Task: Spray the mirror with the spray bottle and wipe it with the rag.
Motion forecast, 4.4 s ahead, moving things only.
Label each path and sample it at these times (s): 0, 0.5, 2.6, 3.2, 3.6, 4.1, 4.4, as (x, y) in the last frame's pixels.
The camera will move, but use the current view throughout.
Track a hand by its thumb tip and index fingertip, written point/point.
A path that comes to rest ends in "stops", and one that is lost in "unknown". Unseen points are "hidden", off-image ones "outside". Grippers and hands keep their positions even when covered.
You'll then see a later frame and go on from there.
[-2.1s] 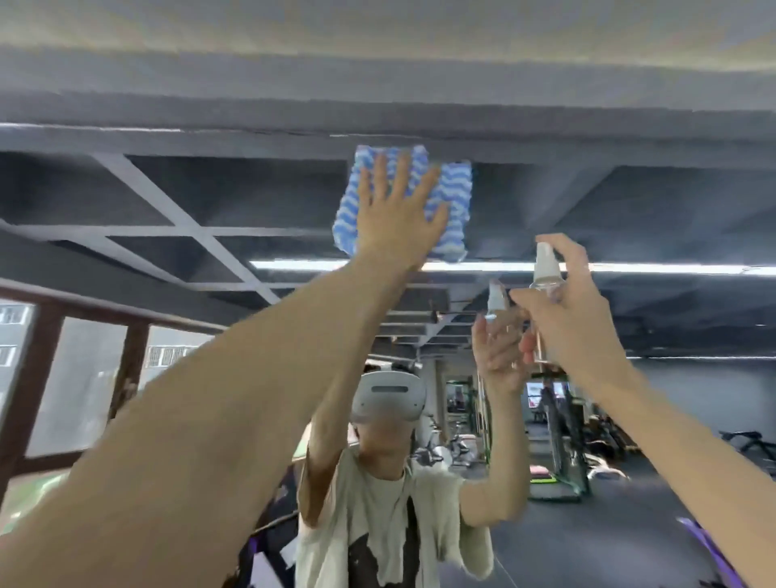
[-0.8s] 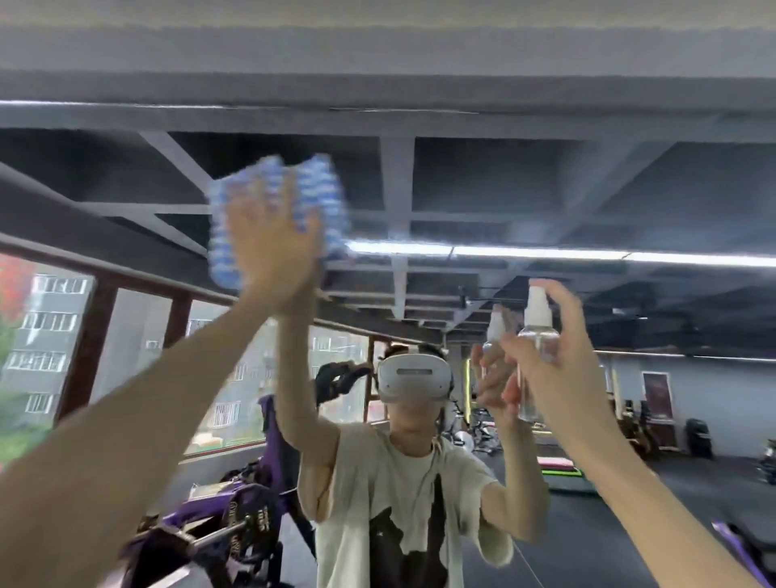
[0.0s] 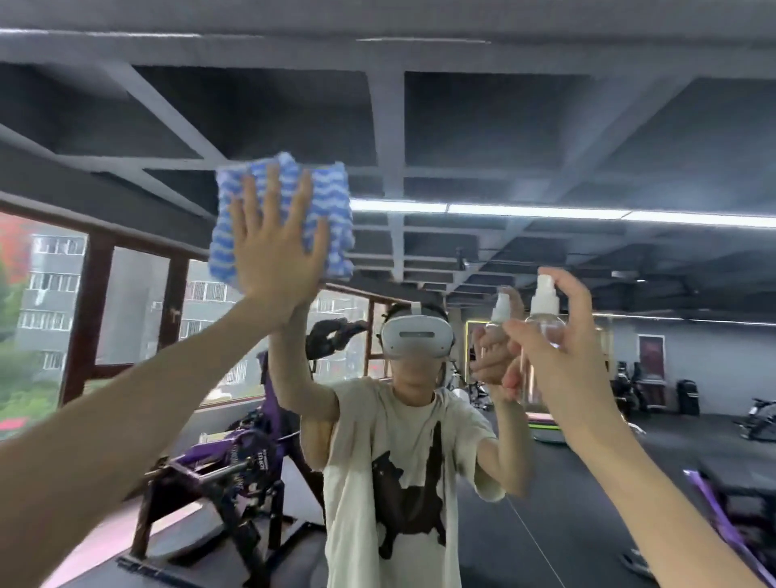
blue and white striped rag: (283, 222) (351, 255) (630, 526) (689, 348) (716, 465) outside (540, 474)
small clear spray bottle: (543, 337) (570, 507) outside outside outside outside outside
left hand: (331, 218)/(306, 172) (402, 263)/(383, 210) (658, 580)/(693, 540) (740, 391)/(769, 348) (738, 508)/(768, 475) outside (595, 524)/(611, 458)
right hand: (505, 319)/(530, 263) (529, 485)/(554, 428) outside outside outside outside outside

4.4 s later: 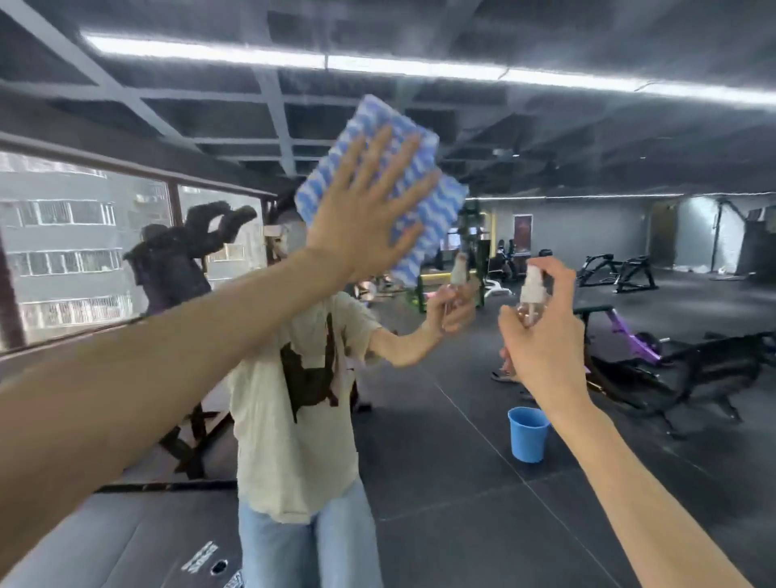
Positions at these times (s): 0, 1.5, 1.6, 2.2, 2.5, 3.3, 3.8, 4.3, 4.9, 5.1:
blue and white striped rag: (381, 190) hidden (442, 511) outside outside (421, 550) (419, 274) (451, 148) (607, 164) (663, 311)
small clear spray bottle: (529, 315) outside outside outside outside outside (575, 387) (629, 316) (749, 285) outside
right hand: (507, 310)/(525, 264) outside outside outside outside outside (562, 372)/(589, 358) (619, 292)/(652, 275) (767, 259)/(768, 244) outside

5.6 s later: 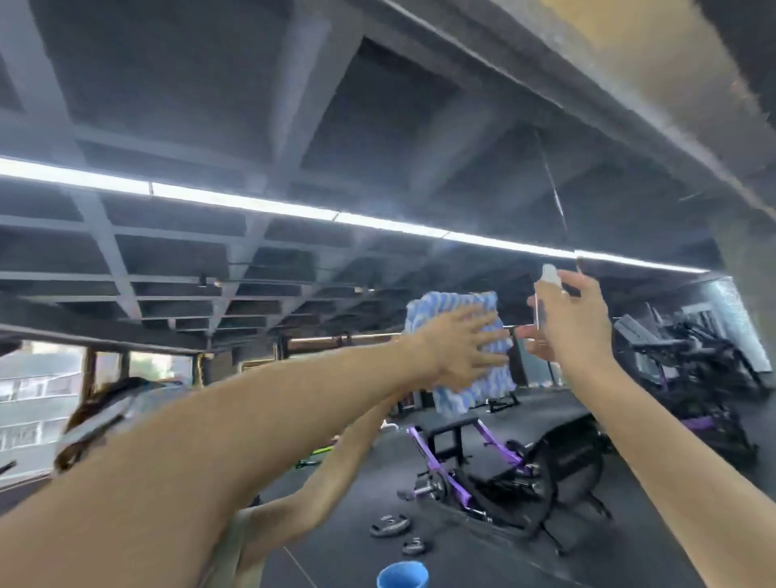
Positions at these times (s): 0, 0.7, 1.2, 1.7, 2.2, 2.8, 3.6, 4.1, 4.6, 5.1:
blue and white striped rag: (460, 352) (399, 242) (279, 183) outside outside outside hidden outside outside outside
small clear spray bottle: (546, 310) (539, 317) (382, 306) (150, 320) (39, 322) outside hidden outside outside outside
left hand: (492, 341)/(502, 321) (429, 234)/(433, 209) (315, 181)/(322, 140) outside outside/(35, 218) outside unknown
right hand: (545, 275)/(554, 268) (532, 291)/(539, 277) (357, 281)/(404, 224) (113, 297)/(153, 238) outside outside unknown

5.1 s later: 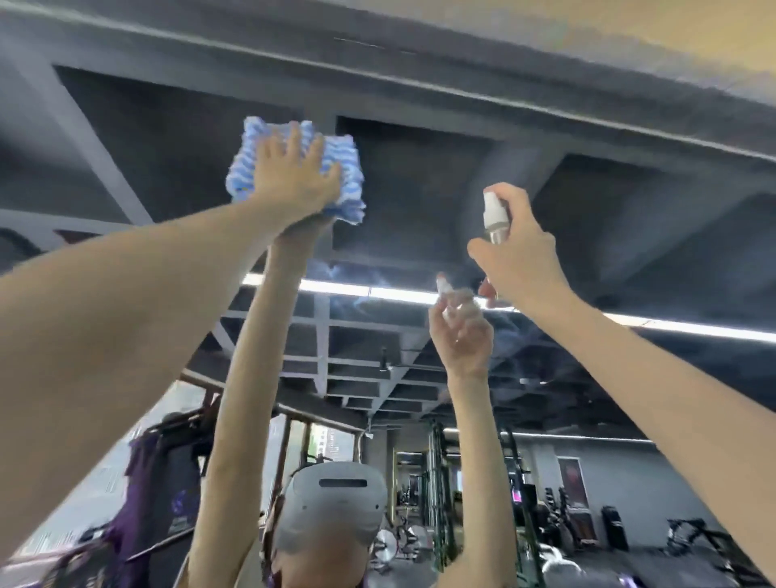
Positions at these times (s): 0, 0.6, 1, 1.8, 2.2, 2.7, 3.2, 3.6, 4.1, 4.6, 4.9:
blue and white striped rag: (296, 171) (498, 312) (381, 305) (436, 470) (454, 375) (271, 258) (258, 238) (407, 281) (357, 202) (361, 285) (442, 486)
small clear spray bottle: (500, 246) (682, 347) (667, 468) (587, 500) (685, 523) (581, 428) (513, 393) (537, 408) (587, 291) (611, 356) (651, 508)
left hand: (343, 179)/(330, 149) (540, 323)/(549, 294) (428, 314)/(423, 265) (486, 524)/(502, 430) (519, 409)/(516, 351) (310, 254)/(289, 208) (298, 233)/(274, 193) (449, 288)/(455, 249) (397, 201)/(384, 167) (415, 291)/(407, 247) (498, 529)/(509, 443)
right hand: (480, 239)/(483, 190) (655, 339)/(662, 283) (646, 462)/(639, 385) (551, 473)/(567, 399) (637, 499)/(651, 424) (543, 407)/(568, 345) (478, 375)/(508, 305) (510, 405)/(543, 323) (561, 286)/(591, 239) (584, 356)/(615, 290) (610, 489)/(644, 398)

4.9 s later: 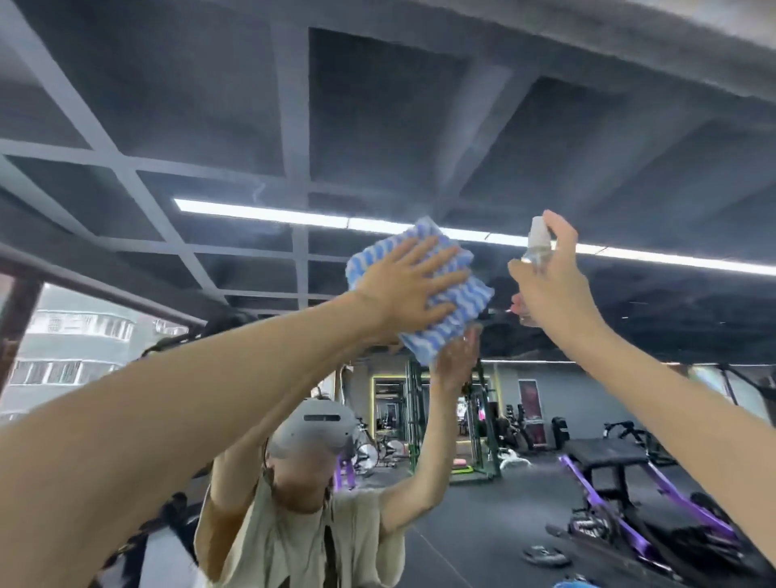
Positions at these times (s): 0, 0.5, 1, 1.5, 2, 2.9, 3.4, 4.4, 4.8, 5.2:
blue and white striped rag: (420, 290) (261, 286) (199, 320) (372, 433) (327, 297) (254, 194) (352, 151) (470, 207) (255, 135) (211, 199)
small clear spray bottle: (536, 269) (433, 362) (430, 450) (476, 418) (477, 337) (488, 292) (499, 237) (543, 170) (473, 238) (471, 327)
left hand: (453, 302)/(463, 265) (302, 297)/(311, 257) (221, 296)/(229, 260) (401, 453)/(427, 406) (362, 309)/(378, 266) (280, 186)/(253, 148) (386, 149)/(375, 118) (498, 217)/(510, 190) (285, 125)/(260, 92) (250, 199)/(235, 168)
right hand: (515, 261)/(538, 210) (413, 359)/(409, 295) (404, 446)/(406, 376) (452, 411)/(460, 343) (454, 336)/(464, 276) (465, 291)/(473, 234) (481, 235)/(487, 188) (520, 171)/(535, 120) (450, 233)/(463, 189) (441, 320)/(457, 267)

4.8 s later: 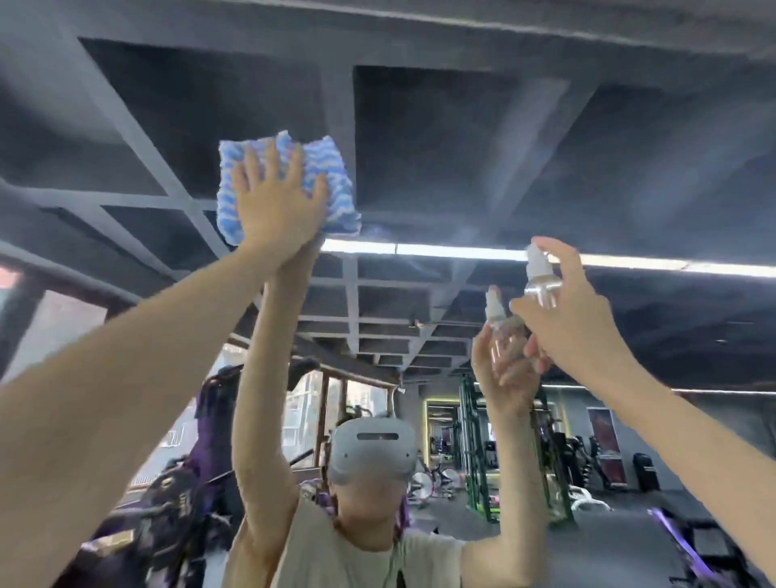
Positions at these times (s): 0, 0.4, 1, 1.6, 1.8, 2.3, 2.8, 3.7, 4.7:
blue and white striped rag: (287, 189) (238, 266) (102, 391) outside (262, 535) (313, 464) (333, 305) (607, 471) (595, 291)
small clear spray bottle: (544, 301) (551, 434) (448, 548) outside outside outside (560, 474) outside outside
left hand: (318, 176)/(293, 144) (278, 263)/(264, 229) (124, 391)/(128, 332) outside/(327, 537) (307, 555)/(333, 482) (360, 488)/(380, 417) (376, 304)/(365, 251) (672, 525)/(673, 472) (650, 291)/(641, 249)
right hand: (514, 295)/(529, 239) (509, 420)/(527, 348) (415, 539)/(407, 446) outside/(452, 546) outside/(468, 534) outside/(506, 537) (522, 462)/(529, 389) outside outside

